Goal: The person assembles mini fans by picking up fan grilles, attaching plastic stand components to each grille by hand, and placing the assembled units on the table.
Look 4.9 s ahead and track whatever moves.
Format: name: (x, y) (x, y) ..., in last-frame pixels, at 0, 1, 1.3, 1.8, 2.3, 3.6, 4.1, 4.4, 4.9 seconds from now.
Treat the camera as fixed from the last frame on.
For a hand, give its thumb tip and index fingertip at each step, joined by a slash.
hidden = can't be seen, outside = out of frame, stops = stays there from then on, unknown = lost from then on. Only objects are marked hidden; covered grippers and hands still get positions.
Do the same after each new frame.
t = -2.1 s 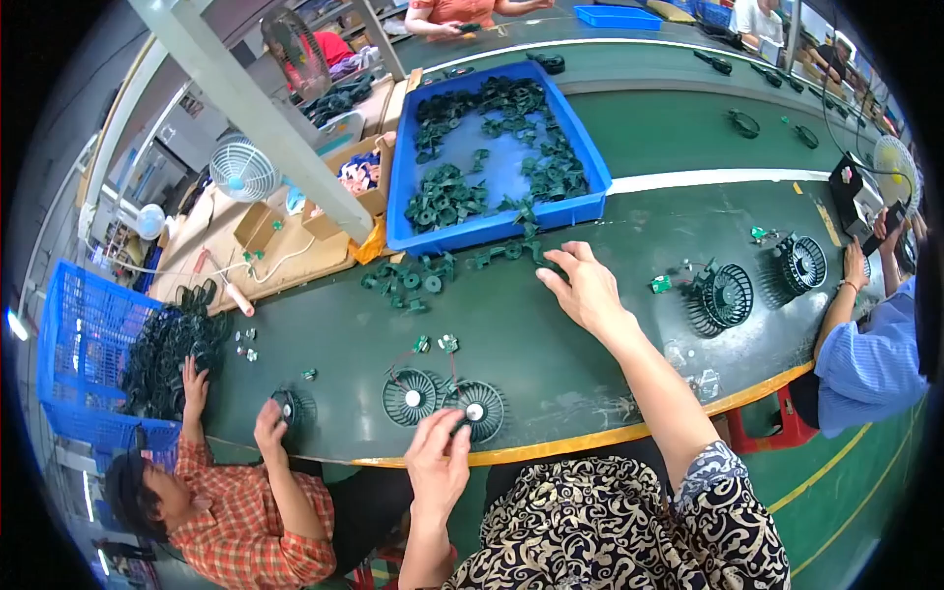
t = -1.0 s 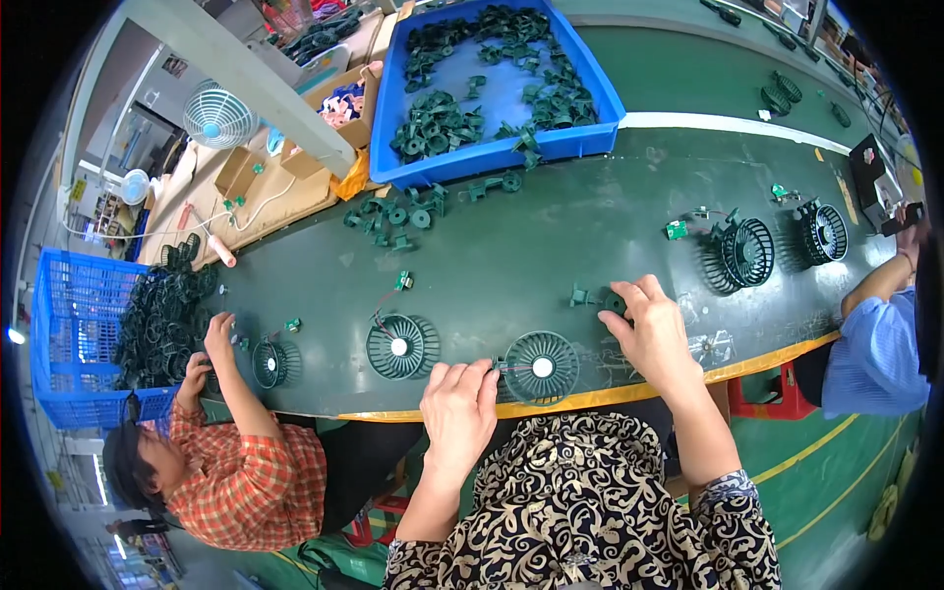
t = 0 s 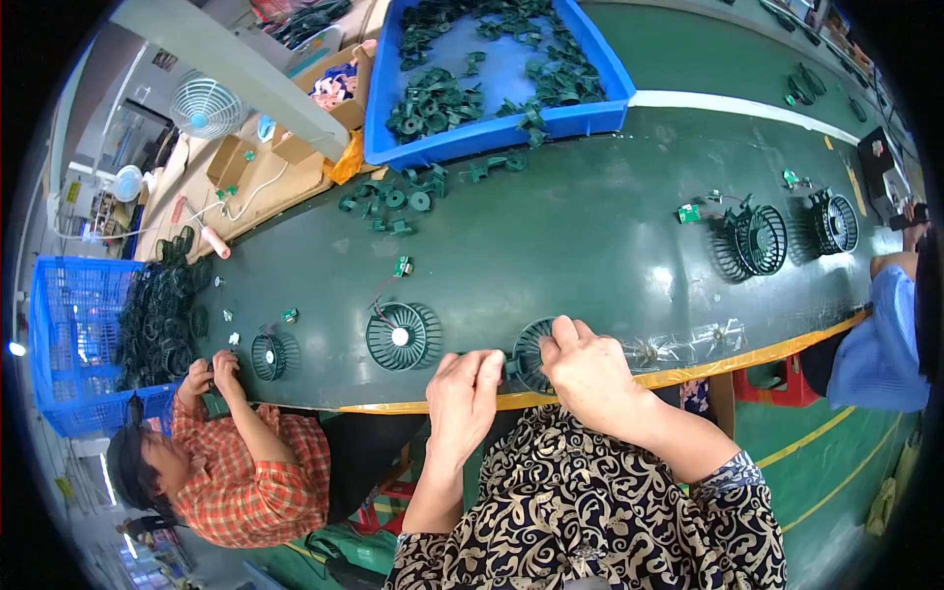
green fan grille with motor: (543, 355) (549, 344) (580, 330) (777, 236) (797, 233) stops
green fan grille with motor: (400, 336) (400, 336) (400, 336) (401, 336) (468, 327) (525, 337) (528, 340) (535, 341) (536, 342)
green fan grille with stand: (755, 239) (755, 239) (755, 239) (755, 239) (774, 249) stops
green plastic fan stand: (522, 366) hidden hidden (749, 218) (767, 227) hidden hidden hidden hidden
green plastic fan stand: (494, 167) (494, 167) (494, 167) (494, 167) (494, 167) (598, 249) (610, 268) (532, 343) (525, 346)
left hand: (501, 363)/(495, 362) (525, 344)/(495, 318) (441, 351)/(430, 327) (375, 355)/(362, 335) (487, 377)/(481, 351) (481, 358)/(476, 353) (486, 356)/(479, 351) (492, 356)/(489, 352) (497, 352)/(490, 358)
right hand: (555, 370)/(556, 350) (541, 374)/(552, 346) (579, 379)/(578, 361) (752, 261)/(760, 249) (794, 270)/(805, 246) (610, 262)/(613, 238) (625, 280)/(629, 252) (549, 354)/(548, 323) (547, 354)/(545, 332)

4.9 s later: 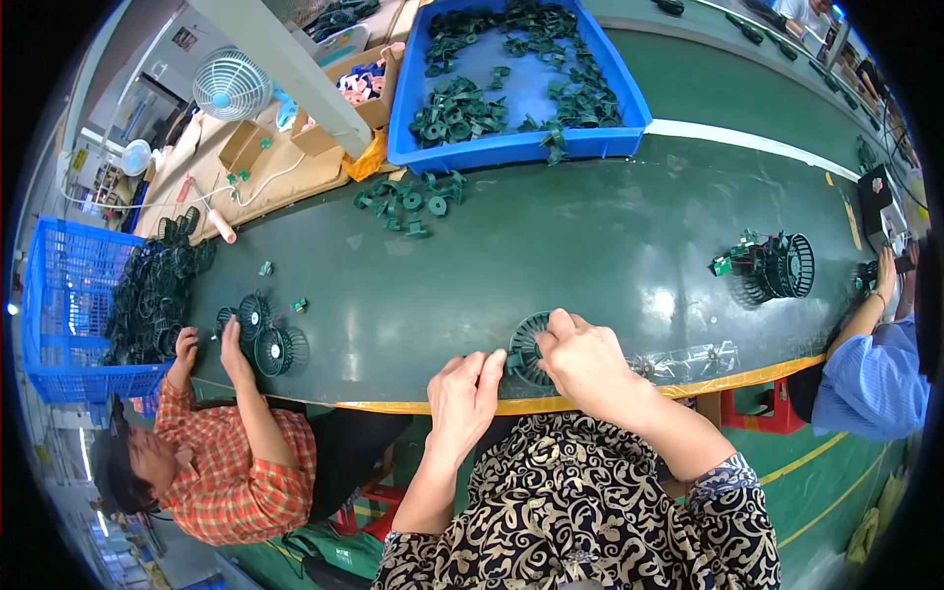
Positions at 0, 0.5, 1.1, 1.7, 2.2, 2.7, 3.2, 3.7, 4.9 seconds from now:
green fan grille with motor: (541, 350) (541, 347) (712, 284) (816, 216) (824, 219) stops
green fan grille with stand: (767, 273) (767, 273) (767, 273) (788, 233) hidden hidden hidden hidden hidden
green fan grille with motor: (276, 351) (276, 351) (276, 351) (276, 351) (276, 351) (354, 349) (499, 339) (509, 343) (545, 345)
green plastic fan stand: hidden hidden hidden hidden hidden (444, 205) (524, 223) (621, 294) (528, 355)
green plastic fan stand: hidden hidden hidden hidden hidden hidden (507, 227) (529, 234) (529, 234)
left hand: (500, 359)/(491, 364) (512, 344)/(481, 317) (478, 350)/(462, 322) (480, 350)/(471, 328) (355, 346)/(349, 334) (361, 368)/(355, 357) (562, 408)/(541, 345) (467, 358)/(458, 322) (496, 364)/(495, 363)
right hand: (547, 364)/(547, 343) (544, 361)/(546, 338) (667, 329)/(672, 306) (800, 219)/(810, 209) (756, 223)/(758, 201) (460, 221)/(447, 200) (537, 223)/(519, 185) (628, 289)/(632, 254) (551, 363)/(549, 335)

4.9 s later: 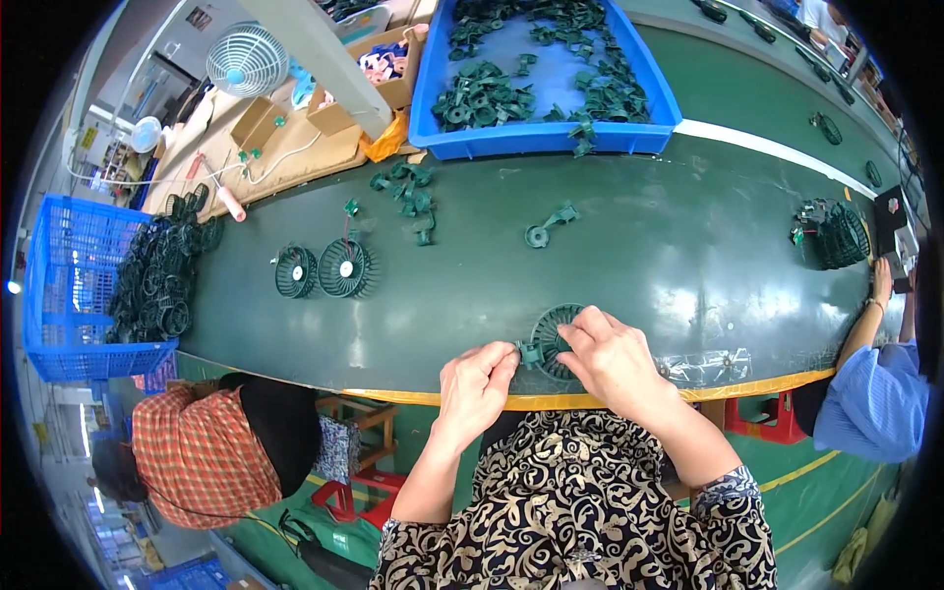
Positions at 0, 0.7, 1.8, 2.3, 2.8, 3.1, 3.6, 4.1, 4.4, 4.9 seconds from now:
green fan grille with motor: (562, 342) (562, 341) (729, 274) stops
green fan grille with motor: (345, 268) (345, 268) (437, 312) (522, 351) (527, 351) (555, 365) (556, 368) (557, 363) (589, 337) (743, 260)
green plastic fan stand: (543, 351) (547, 340) (701, 263) (701, 263) (701, 263) (701, 263) (701, 263) (701, 263) (701, 263) hidden
green plastic fan stand: (550, 226) (550, 226) (558, 251) (666, 323) (678, 325) (544, 362) (532, 368) (542, 362) (620, 315) (731, 237)
left hand: (509, 357)/(508, 356) (536, 333)/(509, 308) (428, 317)/(416, 295) (473, 349)/(488, 316) (474, 348)/(471, 336) (494, 363)/(498, 353) (503, 366)/(502, 365) (528, 355)/(506, 325) (492, 329)/(487, 307) (328, 284)/(302, 272)
right hand: (565, 360)/(565, 331) (558, 359)/(563, 329) (573, 254)/(556, 234) (669, 329)/(684, 292) (682, 341)/(693, 315) (568, 379)/(582, 350) (555, 385)/(561, 360) (545, 389)/(560, 358) (571, 389)/(577, 372) (719, 272)/(733, 260)

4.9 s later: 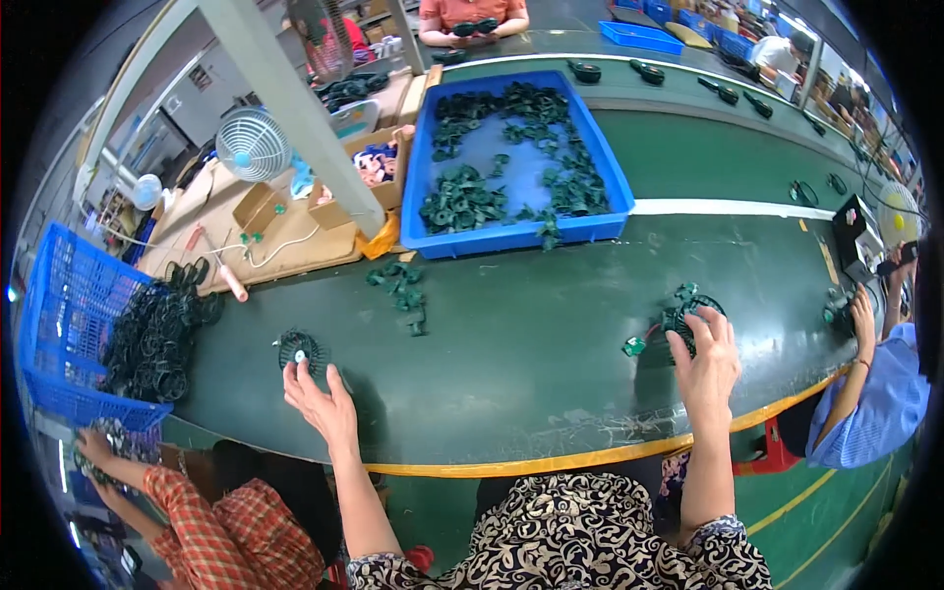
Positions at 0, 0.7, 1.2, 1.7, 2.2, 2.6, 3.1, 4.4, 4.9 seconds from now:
green fan grille with motor: (684, 339) (684, 339) (684, 339) (684, 339) (684, 339) (684, 339) (684, 339) (684, 339) (786, 299)
green fan grille with motor: (698, 320) (698, 325) (698, 325) (698, 325) (698, 325) (698, 325) (698, 325) (698, 325) (791, 292)
green fan grille with motor: (299, 354) (335, 366) (506, 404) (511, 406) (520, 411) (524, 413) (522, 414) (711, 314) (799, 286)
green plastic fan stand: hidden (558, 235) (591, 368) (600, 381) (542, 409) (507, 412) (505, 424) (683, 306) hidden
left hand: (328, 370)/(303, 359) (348, 387)/(344, 379) (512, 450)/(511, 416) (468, 418)/(462, 399) (477, 424)/(470, 416) (479, 427)/(477, 425) (477, 430)/(475, 428) (482, 412)/(473, 389) (493, 407)/(485, 389)
right hand: (678, 335)/(690, 321) (565, 240)/(563, 222) (601, 377)/(603, 358) (610, 394)/(617, 370) (554, 417)/(562, 392) (526, 422)/(529, 399) (528, 429)/(525, 409) (684, 348)/(693, 333) (773, 290)/(785, 271)

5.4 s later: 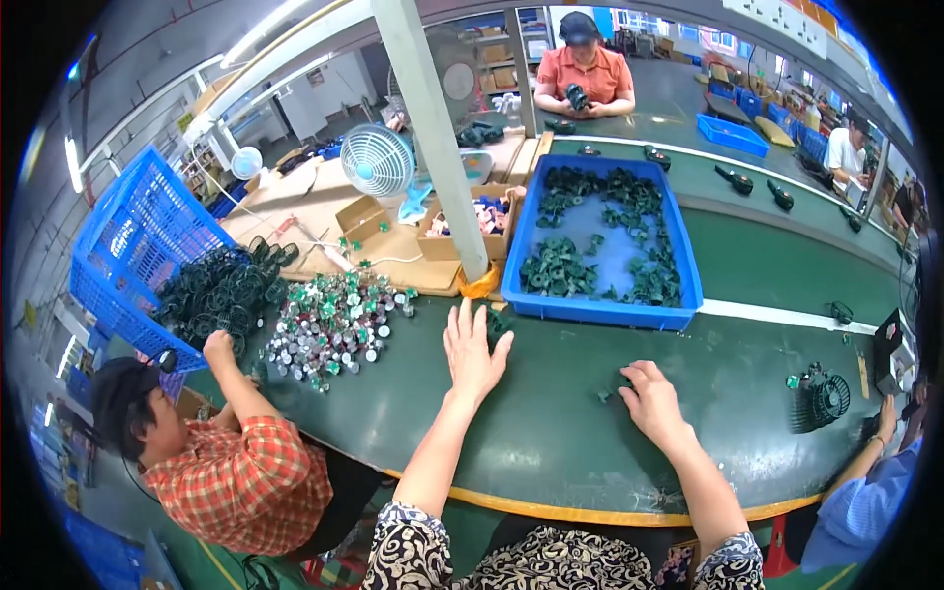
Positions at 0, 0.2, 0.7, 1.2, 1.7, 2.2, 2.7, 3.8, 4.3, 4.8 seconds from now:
green fan grille with motor: hidden hidden hidden hidden (251, 376) (251, 376) (251, 376) hidden hidden (447, 414)
green plastic fan stand: (614, 388) (603, 369) (603, 369) (603, 369) hidden hidden hidden hidden hidden hidden
small pile of green plastic stands: (491, 322) (504, 337) (567, 372) (567, 372) hidden hidden hidden hidden hidden hidden
handful of green plastic stands: (558, 270) (558, 270) (558, 270) (589, 264) (600, 278) (605, 348) (591, 357) stops
left hand: (507, 339)/(485, 312) (524, 354)/(503, 331) (575, 288)/(556, 255) (590, 249)/(584, 249) (610, 283)/(592, 260) (583, 368)/(570, 344) (573, 474)/(568, 419) (340, 404)/(322, 389) (374, 422)/(374, 421) (429, 443)/(415, 429)
right hand: (625, 391)/(626, 371) (624, 349)/(625, 327) (631, 318)/(656, 261) (586, 292)/(602, 246) (606, 315)/(617, 250) (640, 381)/(659, 340) (702, 362)/(706, 354) (672, 385)/(683, 380) (678, 374)/(682, 372) (686, 371)/(688, 375)

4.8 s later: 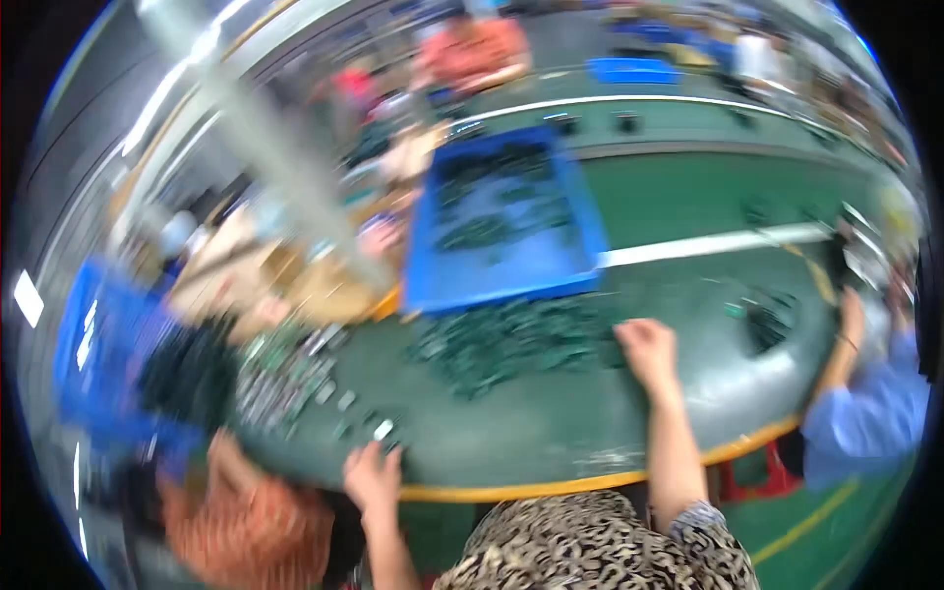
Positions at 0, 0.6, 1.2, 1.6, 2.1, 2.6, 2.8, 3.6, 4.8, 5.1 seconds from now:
green fan grille with motor: (383, 432) (394, 438) (500, 441) (502, 448) (520, 448) (522, 453) (523, 448) (525, 448) (705, 378) (705, 378)
left hand: (393, 455)/(378, 446) (432, 461)/(428, 451) (478, 467)/(467, 437) (477, 462)/(471, 451) (485, 466)/(485, 456) (486, 469)/(485, 461) (486, 462)/(485, 455) (492, 447)/(475, 430) (324, 458)/(302, 442) (360, 453)/(349, 446)
right hand: (618, 329)/(623, 331) (633, 326)/(635, 326) (649, 317)/(654, 312) (647, 331)/(656, 314) (623, 375)/(635, 355) (525, 469)/(528, 448) (526, 465)/(527, 442) (521, 460)/(523, 449) (631, 384)/(641, 370) (625, 357)/(632, 343)

